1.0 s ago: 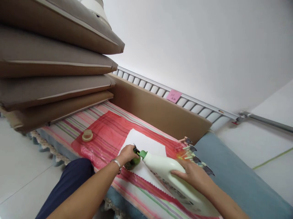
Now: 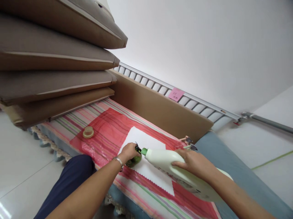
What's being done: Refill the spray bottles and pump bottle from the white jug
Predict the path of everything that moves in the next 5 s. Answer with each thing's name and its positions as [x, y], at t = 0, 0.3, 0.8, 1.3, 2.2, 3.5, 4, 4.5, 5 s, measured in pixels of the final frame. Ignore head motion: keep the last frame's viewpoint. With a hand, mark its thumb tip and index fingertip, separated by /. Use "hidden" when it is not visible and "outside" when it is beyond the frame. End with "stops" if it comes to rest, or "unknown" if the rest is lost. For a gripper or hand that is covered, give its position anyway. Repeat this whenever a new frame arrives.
white detergent jug: [185, 173] [186, 172] [186, 170] [186, 168] [186, 167] [185, 166] [186, 165] [186, 164] [186, 162]
right hand: [174, 162]/[176, 158] [174, 161]/[176, 157] [173, 159]/[176, 157] [173, 158]/[176, 156] [172, 158]/[175, 154] [172, 157]/[176, 154] [172, 157]/[176, 153] [170, 155]/[174, 152] [170, 155]/[173, 151]

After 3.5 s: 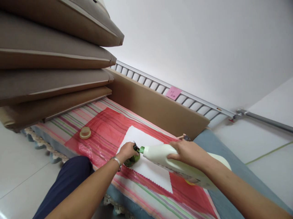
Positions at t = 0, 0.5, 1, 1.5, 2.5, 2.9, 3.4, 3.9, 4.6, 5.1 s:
white detergent jug: [183, 164] [184, 163] [184, 162] [184, 160] [178, 171] [170, 143] [159, 133] stops
dark green bottle: [132, 158] [133, 158] [132, 158] [133, 158] [132, 157] [132, 157] [134, 156] [155, 153] [158, 158] [156, 158]
black pump head with tube: [136, 147] [136, 147] [136, 147] [136, 147] [134, 147] [133, 147] [132, 148] [151, 137] [162, 129] [169, 133]
right hand: [170, 155]/[174, 152] [169, 155]/[174, 152] [168, 154]/[171, 151] [168, 154]/[171, 150] [169, 160]/[171, 156] [179, 141]/[179, 144] [161, 139]/[164, 139] [163, 158]/[151, 153] [166, 157]/[158, 154] [165, 157]/[155, 154]

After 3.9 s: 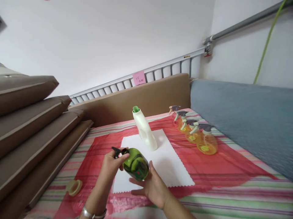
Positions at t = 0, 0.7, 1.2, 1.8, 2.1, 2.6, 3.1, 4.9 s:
dark green bottle: [136, 164] [146, 164] [143, 167] [143, 167] [142, 167] [141, 168] [142, 167] [140, 169]
black pump head with tube: [118, 152] [102, 145] [115, 141] [130, 152] [127, 153] [126, 154] [128, 153] [127, 152]
left hand: [130, 153]/[128, 149] [109, 133]/[110, 131] [119, 130]/[119, 128] [133, 145]/[136, 142] [132, 154]/[131, 149] [130, 158]/[129, 151] [133, 157]/[131, 149] [134, 157]/[131, 149]
right hand: [150, 160]/[137, 164] [153, 156]/[146, 158] [151, 159]/[143, 160] [152, 159]/[141, 159] [151, 159]/[142, 159] [150, 160]/[139, 161] [150, 159]/[140, 160] [151, 159]/[135, 164]

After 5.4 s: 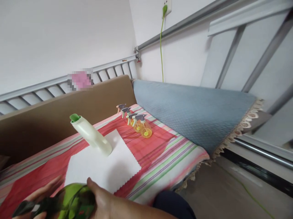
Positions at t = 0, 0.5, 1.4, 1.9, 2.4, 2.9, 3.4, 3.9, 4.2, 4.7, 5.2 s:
dark green bottle: [73, 203] [82, 197] [91, 200] [90, 207] [90, 209] [85, 206] [118, 181] [153, 141] [154, 141] stops
black pump head with tube: hidden hidden [42, 209] [43, 213] [45, 212] [67, 201] [108, 165] [148, 131] stops
right hand: [92, 178]/[60, 211] [97, 172]/[73, 198] [88, 185]/outside [87, 189]/outside [88, 189]/outside [81, 191]/[86, 182] [104, 171]/[106, 171] [147, 135]/[144, 133] [150, 134]/[148, 130] [97, 167]/[114, 134] [75, 171]/[80, 148]

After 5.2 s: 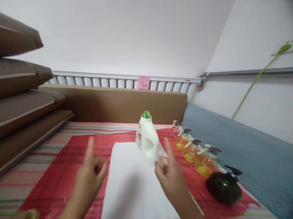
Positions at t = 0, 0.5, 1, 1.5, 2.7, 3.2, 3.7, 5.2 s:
white detergent jug: [147, 139] [147, 139] [145, 142] [135, 164] [120, 175] [114, 171] stops
dark green bottle: [223, 188] [223, 188] [223, 188] [223, 188] [223, 188] [226, 190] [213, 195] outside
black pump head with tube: [233, 174] [233, 174] [233, 174] [233, 174] [233, 174] [234, 176] [223, 175] [122, 213]
left hand: [102, 168]/[89, 148] [110, 165]/[105, 147] [121, 171]/[122, 159] [113, 169]/[116, 159] [115, 170]/[114, 161] [92, 160]/[98, 151] [84, 163]/[90, 157] outside/[139, 216]
right hand: [160, 170]/[165, 147] [153, 167]/[157, 149] [148, 152]/[149, 150] [125, 179]/[131, 173] [219, 208]/[222, 201] [208, 182]/[247, 186] [195, 199]/[214, 181] outside/[138, 202]

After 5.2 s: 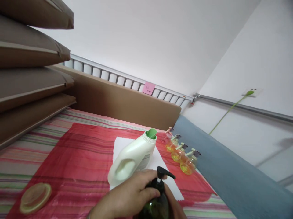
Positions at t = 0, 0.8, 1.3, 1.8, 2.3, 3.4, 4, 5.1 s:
white detergent jug: [134, 158] [134, 158] [134, 158] [134, 158] [134, 158] [134, 158] [140, 159] [130, 162]
dark green bottle: [155, 203] [151, 204] [150, 201] [151, 202] [146, 200] hidden [175, 186] [169, 140]
black pump head with tube: [161, 177] [153, 171] [153, 169] [154, 171] [127, 152] [113, 155] [123, 157] [126, 151]
left hand: [160, 195]/[170, 180] [161, 189]/[163, 170] [157, 184]/[162, 167] [164, 188]/[163, 176] [139, 154]/[136, 151] [118, 148]/[123, 145] [129, 150]/[130, 144] [130, 149]/[132, 141]
right hand: outside/[151, 180] outside/[151, 172] [150, 214]/[151, 170] [148, 213]/[151, 172] [148, 215]/[148, 175] unknown

